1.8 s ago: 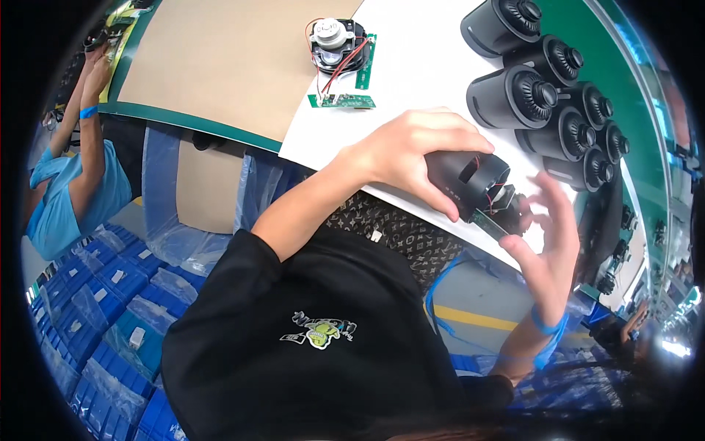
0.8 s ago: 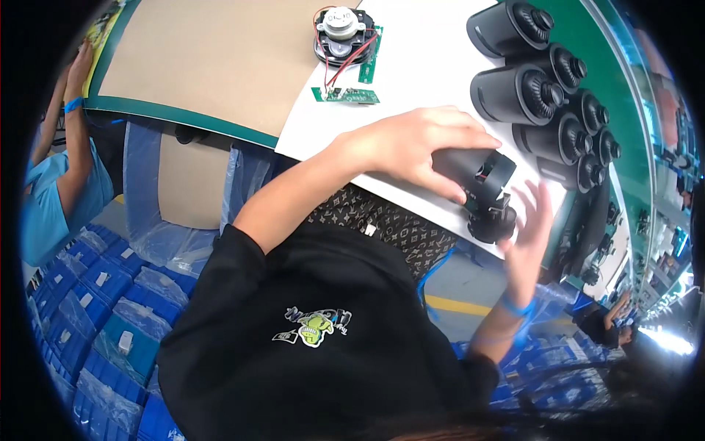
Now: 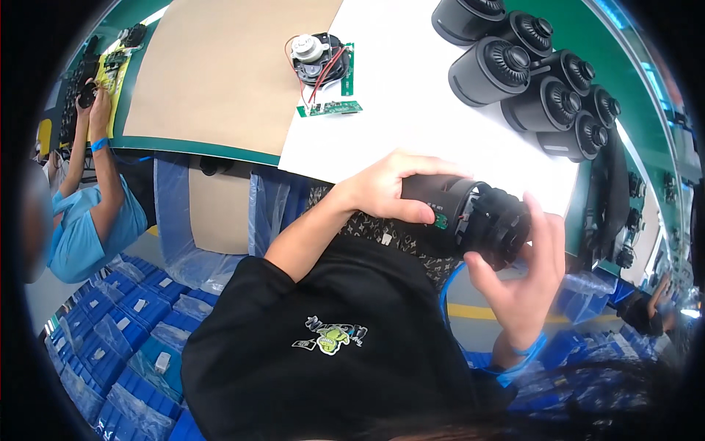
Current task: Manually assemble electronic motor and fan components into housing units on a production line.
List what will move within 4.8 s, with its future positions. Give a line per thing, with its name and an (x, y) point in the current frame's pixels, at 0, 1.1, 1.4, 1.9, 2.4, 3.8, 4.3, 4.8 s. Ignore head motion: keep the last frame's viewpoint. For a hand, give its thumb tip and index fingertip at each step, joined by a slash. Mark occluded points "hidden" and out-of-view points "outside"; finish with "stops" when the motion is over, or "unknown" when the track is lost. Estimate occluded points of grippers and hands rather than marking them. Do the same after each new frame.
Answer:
black cylindrical housing: (438, 207) (467, 228) (465, 240) (474, 225) (492, 151) outside stops
motor and fan assembly with circuit boards: (499, 226) (471, 235) (470, 248) (463, 251) hidden hidden hidden hidden
black cylindrical housing: (489, 71) (489, 71) (489, 71) (489, 71) (489, 71) (483, 79) (217, 138) (245, 109)
motor and fan assembly with circuit boards: (318, 61) (318, 61) (318, 61) (318, 61) (318, 61) (318, 61) (318, 61) (478, 113)
left hand: (430, 228)/(462, 175) (469, 279)/(514, 202) (461, 296)/(506, 219) (455, 292)/(494, 167) (490, 218)/(547, 90) (390, 275)/(438, 234) (250, 160)/(204, 124) (283, 136)/(212, 102)
right hand: (479, 251)/(528, 191) (422, 255)/(519, 180) (427, 270)/(513, 194) (465, 234)/(527, 218) (443, 217)/(535, 222) (469, 97)/(553, 99) (295, 85)/outside (484, 118)/(523, 73)

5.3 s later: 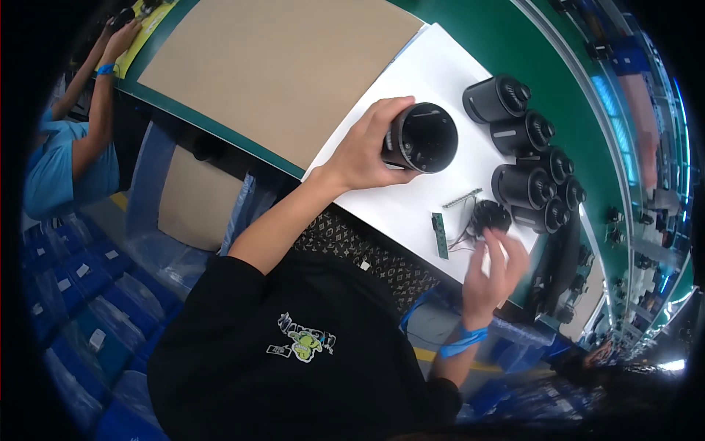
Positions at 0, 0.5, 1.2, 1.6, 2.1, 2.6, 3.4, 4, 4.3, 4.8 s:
black cylindrical housing: (420, 138) (424, 148) (447, 168) (450, 168) (452, 169) (453, 178) stops
motor and fan assembly with circuit boards: (488, 219) (486, 220) (479, 214) (479, 214) (481, 208) (479, 207) (472, 212) (467, 227) stops
left hand: (414, 171)/(414, 102) (421, 175)/(422, 107) (427, 183)/(464, 135) (431, 184)/(469, 136) (432, 184)/(470, 139) (431, 189)/(474, 153) (421, 188)/(464, 149) (423, 186)/(465, 152) stops
right hand: (483, 245)/(486, 234) (523, 240)/(521, 226) (510, 197)/(511, 185) (513, 201)/(515, 189) (524, 195)/(519, 178) (488, 182)/(487, 161) (507, 214)/(499, 202) (486, 240)/(493, 228) (493, 235)/(497, 224) (491, 238)/(491, 219)

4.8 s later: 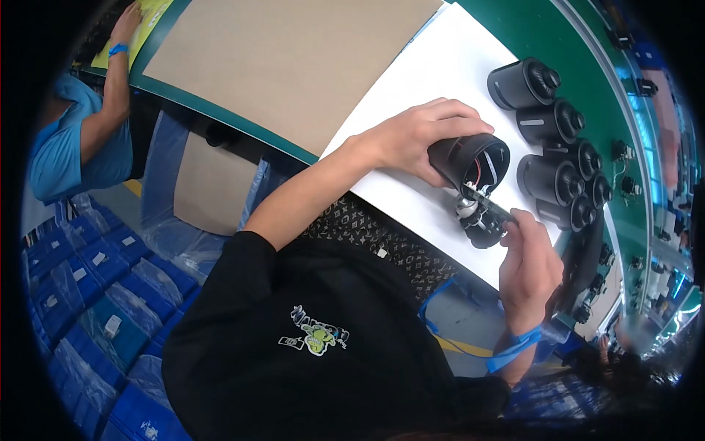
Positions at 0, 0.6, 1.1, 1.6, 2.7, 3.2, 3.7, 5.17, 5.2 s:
black cylindrical housing: (468, 161) (472, 165) (472, 154) (473, 153) (483, 214) (460, 263) (488, 267) outside outside
motor and fan assembly with circuit boards: (481, 219) (478, 223) (484, 219) (485, 219) (507, 267) (504, 283) (508, 267) hidden hidden
left hand: (446, 173)/(490, 132) (448, 178)/(489, 134) (452, 184)/(487, 129) (453, 184)/(486, 129) (445, 239)/(498, 187) (439, 260)/(477, 234) (460, 284)/(496, 212) outside outside
right hand: (513, 232)/(513, 211) (504, 237)/(496, 210) (517, 200)/(536, 165) (511, 196)/(535, 144) (497, 283)/(528, 246) (446, 326)/(528, 252) (438, 297)/(502, 226) (596, 246)/(616, 222) (599, 236)/(617, 213)

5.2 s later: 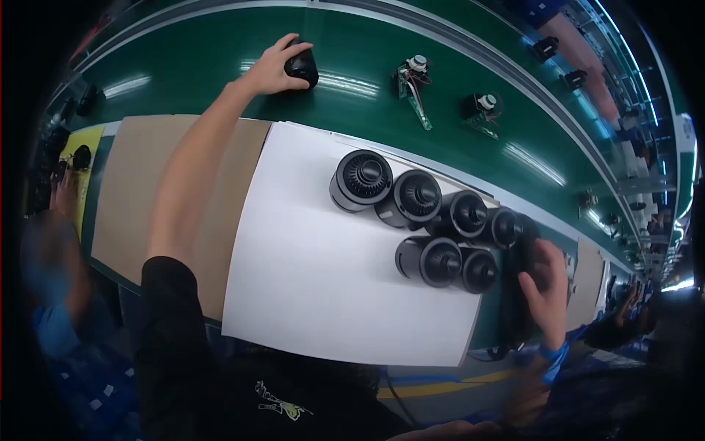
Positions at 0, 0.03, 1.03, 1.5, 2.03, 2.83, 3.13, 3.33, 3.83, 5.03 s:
black cylindrical housing: (300, 66) (301, 66) (241, 74) (241, 74) (241, 74) hidden hidden hidden hidden hidden
black cylindrical housing: (361, 181) (361, 181) (313, 206) (262, 284) (307, 311) (342, 290) (340, 285) (339, 284) (339, 286) (345, 298)
motor and fan assembly with circuit boards: (481, 108) (481, 108) (476, 95) (373, 220) (398, 233) (392, 243) (392, 240) (392, 237) (386, 242) (401, 256)
left hand: (304, 85)/(311, 45) (302, 84)/(310, 45) (316, 240)/(291, 184) (292, 308)/(225, 273) (321, 339)/(271, 277) (349, 293)/(312, 277) (345, 287)/(309, 273) (347, 285)/(307, 270) (335, 277)/(324, 269) (350, 296)/(327, 281)
right hand: (524, 279)/(539, 242) (525, 267)/(539, 230) (492, 89)/(491, 66) (380, 229)/(407, 187) (410, 298)/(410, 290) (413, 305)/(403, 307) (410, 305)/(400, 309) (411, 303)/(400, 306) (402, 294)/(419, 310) (425, 293)/(408, 268)

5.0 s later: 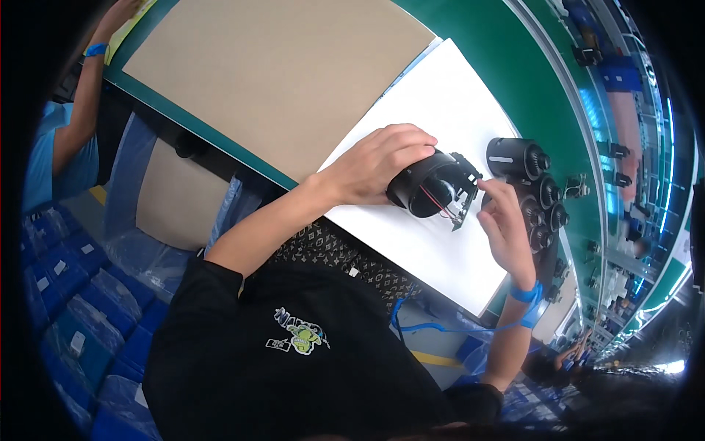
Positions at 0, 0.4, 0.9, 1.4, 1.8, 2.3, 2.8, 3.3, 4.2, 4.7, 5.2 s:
black cylindrical housing: (422, 184) (428, 187) (433, 190) (434, 183) (438, 186) (438, 191) (428, 197) (429, 265) (467, 292) (456, 288) (464, 299)
motor and fan assembly with circuit boards: (463, 180) (468, 202) (463, 216) (461, 220) (459, 222) (456, 237) (449, 243) (480, 293) (466, 294) (455, 292) hidden
left hand: (412, 191)/(435, 152) (411, 200)/(435, 152) (417, 204)/(443, 163) (416, 196)/(446, 163) (418, 197)/(449, 164) (419, 218)/(457, 178) (415, 214)/(449, 170) (425, 264)/(444, 237) (462, 331)/(507, 295) (445, 329)/(492, 270) (429, 341)/(497, 275)
right hand: (478, 216)/(477, 186) (484, 242)/(494, 233) (459, 241)/(467, 235) (459, 239)/(460, 230) (460, 228)/(482, 176) (434, 208)/(467, 143) (469, 260)/(461, 226) (433, 324)/(493, 297) (412, 307)/(454, 253) (419, 295)/(475, 261) (419, 340)/(506, 267)

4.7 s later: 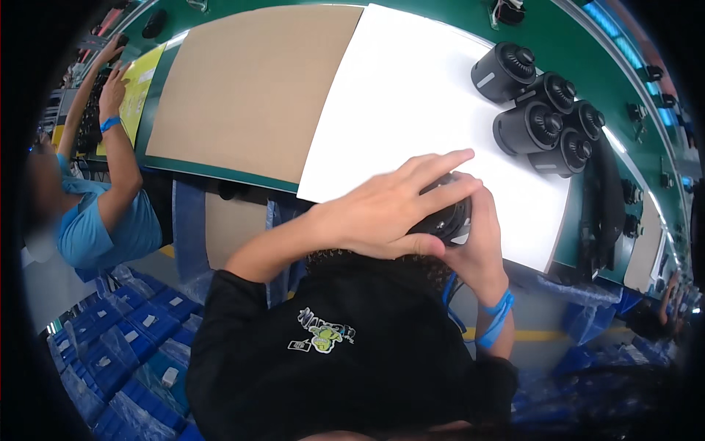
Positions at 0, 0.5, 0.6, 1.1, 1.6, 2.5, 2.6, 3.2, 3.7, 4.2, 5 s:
black cylindrical housing: (443, 213) (438, 215) (436, 209) outside outside outside outside outside outside outside hidden
black cylindrical housing: (503, 73) (503, 73) (503, 73) (503, 73) (501, 81) (352, 51) (347, 49) (365, 64) (356, 106) (384, 91) (436, 117)
motor and fan assembly with circuit boards: (509, 11) (509, 11) (509, 11) (509, 11) (509, 11) outside outside (485, 103) (476, 97) (464, 94) (471, 102)
left hand: (441, 263)/(471, 175) (425, 281)/(455, 168) (427, 278)/(450, 165) (395, 15)/outside outside (347, 37)/(343, 30) (335, 39)/(328, 32) (388, 91)/(321, 32) (380, 133)/(304, 80) (383, 120)/(329, 59) (429, 135)/(418, 74)
right hand: (421, 239)/(460, 177) (414, 283)/(483, 162) (414, 279)/(478, 159) (574, 200)/(576, 128) (519, 97)/(507, 45) outside outside (482, 127)/(498, 87) (405, 129)/(413, 115) (503, 109)/(490, 77) (494, 134)/(479, 135)

